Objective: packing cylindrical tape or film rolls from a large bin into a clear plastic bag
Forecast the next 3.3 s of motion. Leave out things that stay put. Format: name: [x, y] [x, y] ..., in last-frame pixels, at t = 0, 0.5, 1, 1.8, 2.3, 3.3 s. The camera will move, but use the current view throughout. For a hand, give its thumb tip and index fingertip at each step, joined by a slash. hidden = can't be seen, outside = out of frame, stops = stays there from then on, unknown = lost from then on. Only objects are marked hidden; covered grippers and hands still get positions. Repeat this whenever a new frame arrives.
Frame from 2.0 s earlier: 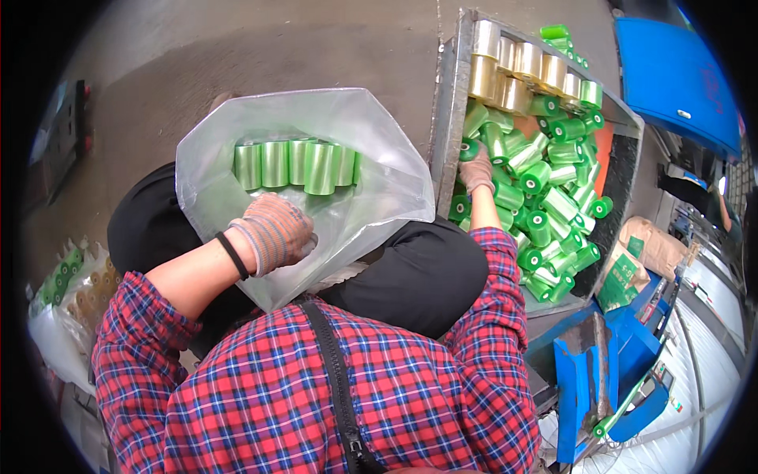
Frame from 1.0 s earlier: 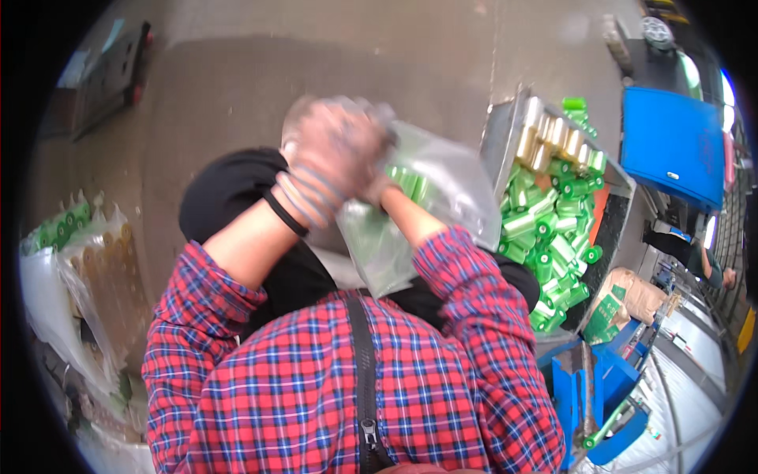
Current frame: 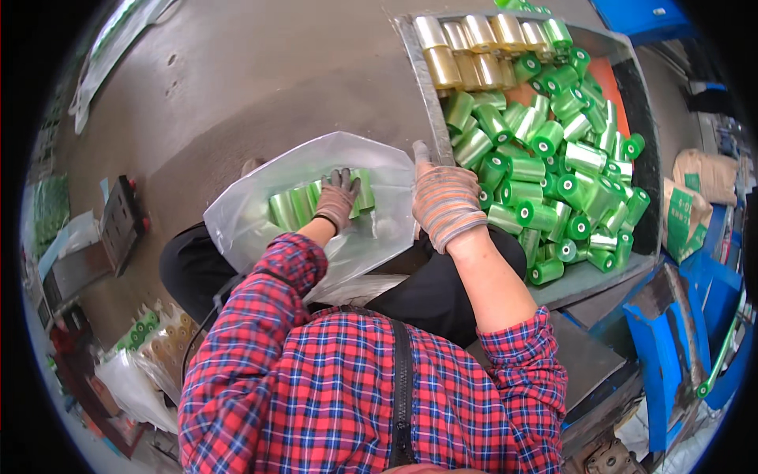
clear plastic bag: [314, 213] [301, 201] [309, 213] [311, 204] [319, 216] [307, 211]
green film roll: hidden hidden [483, 192] [455, 188] [397, 181] [291, 197]
left hand: [345, 221]/[356, 180] [351, 215]/[355, 176] [354, 260]/[362, 227] [368, 275]/[366, 260] [240, 195]/[244, 186] [255, 154]/[259, 131]
right hand: [426, 195]/[424, 152] [406, 169]/[413, 168] [476, 199]/[484, 179] [479, 199]/[488, 196] [438, 160]/[423, 152] [483, 145]/[507, 147]

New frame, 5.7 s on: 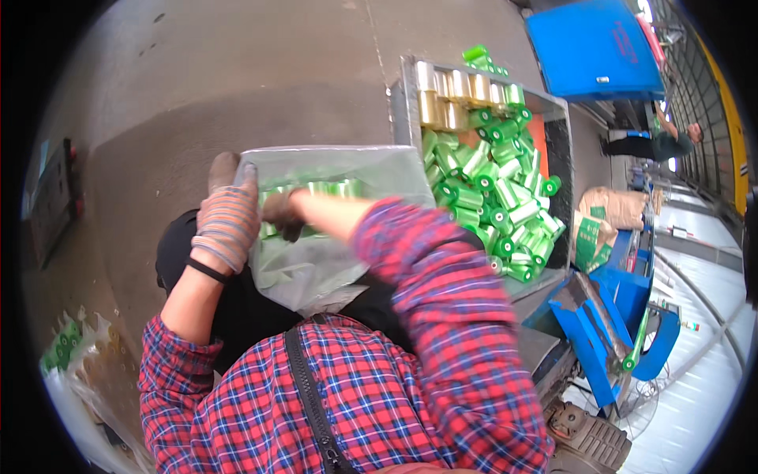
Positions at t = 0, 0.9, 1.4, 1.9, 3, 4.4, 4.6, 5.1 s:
clear plastic bag: [326, 225] [371, 197] [347, 198] [353, 198] [331, 200] [336, 217] [289, 213] [343, 218]
green film roll: hidden hidden hidden hidden hidden [474, 220] [517, 237] [343, 211]
left hand: [243, 207]/[247, 166] [325, 170]/[347, 146] [370, 208]/[354, 208] [401, 279]/[396, 236] [253, 234]/[252, 183] [346, 235]/[331, 193] [346, 186]/[308, 186] [270, 144]/[251, 113]
right hand: [251, 225]/[268, 226] [438, 209]/[449, 201] [430, 214]/[446, 202] [545, 249]/[528, 229] [414, 227]/[412, 190] [478, 216]/[483, 213] [535, 238]/[521, 225] [332, 212]/[334, 181]

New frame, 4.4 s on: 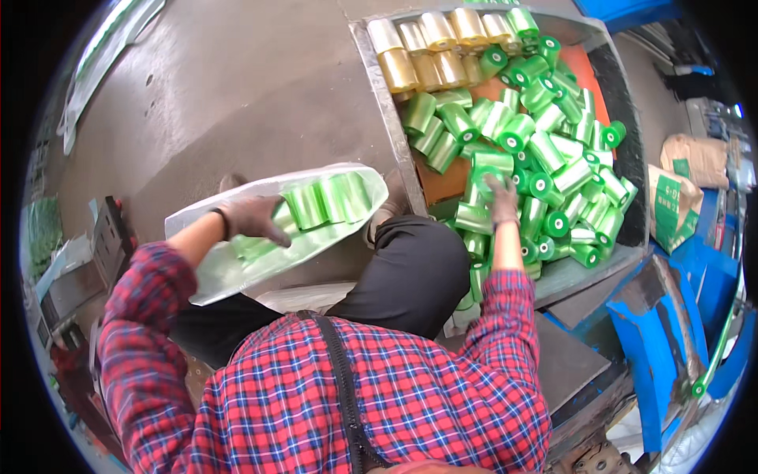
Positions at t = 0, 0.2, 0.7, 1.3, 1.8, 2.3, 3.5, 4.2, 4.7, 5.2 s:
clear plastic bag: [282, 231] [277, 229] [257, 240] [246, 216] [265, 211] [272, 218] [253, 227] [267, 217] [262, 192] [248, 198]
green film roll: [487, 185] [519, 201] [280, 227] hidden hidden hidden hidden hidden hidden hidden
green film roll: hidden hidden hidden hidden [456, 152] [479, 179] hidden hidden hidden hidden
left hand: [286, 248]/[282, 207] [319, 189]/[294, 197] [187, 201]/[168, 185] [181, 195]/[173, 187] [195, 156]/[191, 147] [221, 199]/[201, 170] [160, 240]/[160, 230] [180, 220]/[190, 217] [169, 212]/[175, 210] [155, 220]/[169, 218]
right hand: [486, 179]/[501, 173] [548, 197]/[519, 183] [261, 232]/[273, 198] [386, 56]/[399, 56] [450, 170]/[474, 164] [505, 174]/[474, 148] [386, 158]/[384, 150] [399, 139]/[396, 140] [380, 137]/[395, 124] [356, 130]/[385, 117]

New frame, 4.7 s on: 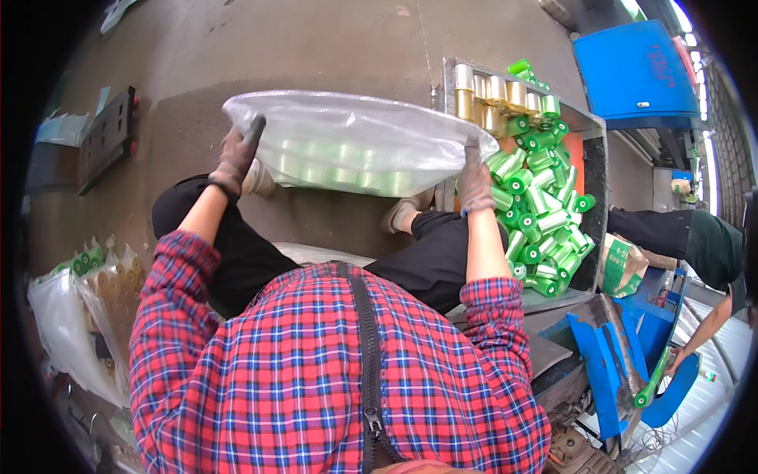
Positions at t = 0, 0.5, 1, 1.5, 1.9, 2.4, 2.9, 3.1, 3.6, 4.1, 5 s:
clear plastic bag: [359, 142] [350, 140] [337, 157] [354, 147] [329, 157] [318, 145] [328, 146] [367, 170] [357, 155] [354, 172] [398, 149]
left hand: [254, 114]/[247, 119] [234, 113]/[239, 123] [304, 124]/[315, 111] [268, 140]/[268, 97] [248, 147]/[262, 112] [249, 150]/[262, 114] [243, 127]/[248, 95] [319, 139]/[330, 114] [286, 179]/[293, 155] [304, 186]/[314, 148] [387, 208]/[398, 180]
right hand: [464, 146]/[469, 143] [458, 134]/[471, 136] [371, 196]/[365, 183] [392, 194]/[389, 175] [328, 191]/[319, 155] [293, 192]/[282, 163] [310, 189]/[301, 169] [365, 201]/[359, 173] [459, 163]/[488, 135] [454, 149]/[456, 133] [459, 161]/[459, 141]

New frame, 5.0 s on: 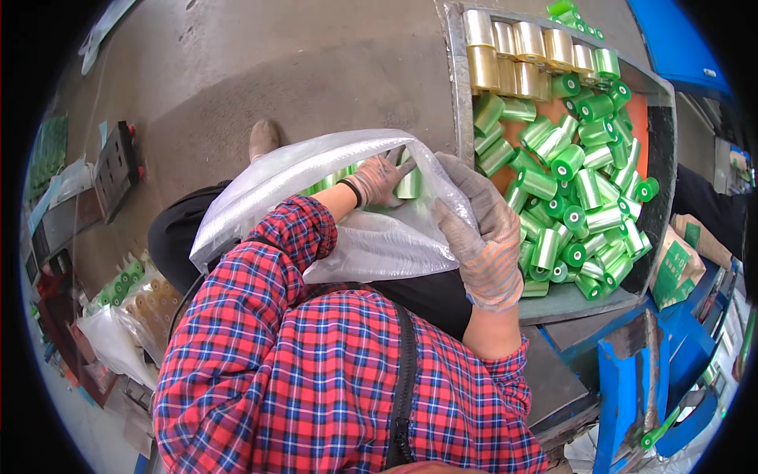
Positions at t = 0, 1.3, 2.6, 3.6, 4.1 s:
clear plastic bag: [338, 204] [333, 215] [279, 193] [307, 175] [308, 177]
left hand: [399, 200]/[412, 163] [299, 200]/[302, 147] [184, 213]/[188, 177] [160, 235]/[154, 185] [252, 297]/[252, 210]
right hand: [438, 206]/[444, 164] [458, 196]/[465, 153] [291, 194]/[289, 171] [534, 154]/[558, 115] [491, 228]/[498, 216]

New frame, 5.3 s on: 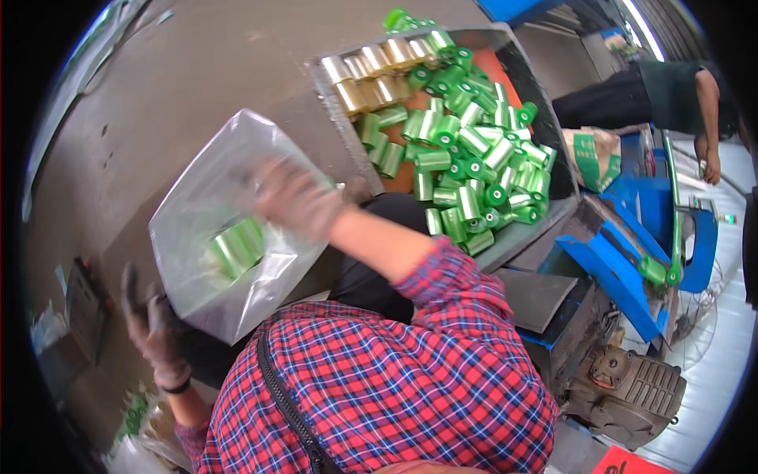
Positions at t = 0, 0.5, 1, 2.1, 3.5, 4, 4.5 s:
clear plastic bag: [240, 225] [243, 229] [259, 227] [257, 223] [262, 232] [255, 223] [266, 224]
green film roll: hidden [468, 197] [294, 207] [274, 227] hidden hidden hidden
green film roll: [368, 128] [368, 128] [368, 128] [395, 132] hidden hidden hidden
left hand: [151, 292]/[128, 264] [245, 247]/[247, 248] [283, 330]/[269, 318] [133, 282]/[130, 271] [266, 284]/[262, 250] [278, 265]/[272, 245] [348, 265]/[361, 243]
right hand: [272, 186]/[279, 179] [457, 201]/[475, 202] [285, 200]/[286, 193] [375, 154]/[379, 155] [377, 96]/[370, 104] [384, 176]/[388, 183] [504, 175]/[464, 159]

